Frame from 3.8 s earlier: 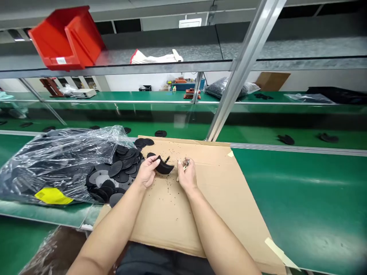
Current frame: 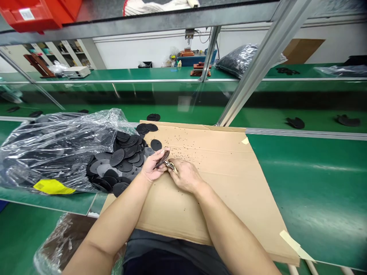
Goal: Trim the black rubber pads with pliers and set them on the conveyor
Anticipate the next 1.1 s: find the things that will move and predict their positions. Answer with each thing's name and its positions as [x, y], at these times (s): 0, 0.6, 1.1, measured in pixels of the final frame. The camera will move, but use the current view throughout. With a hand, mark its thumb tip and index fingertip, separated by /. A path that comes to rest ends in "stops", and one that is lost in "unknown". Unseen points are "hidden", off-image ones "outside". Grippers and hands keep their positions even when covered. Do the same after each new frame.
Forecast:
metal pliers: [170, 165] [172, 166] [190, 157]
right hand: [170, 169]/[168, 163] [176, 171]/[171, 169] [186, 153]/[179, 150]

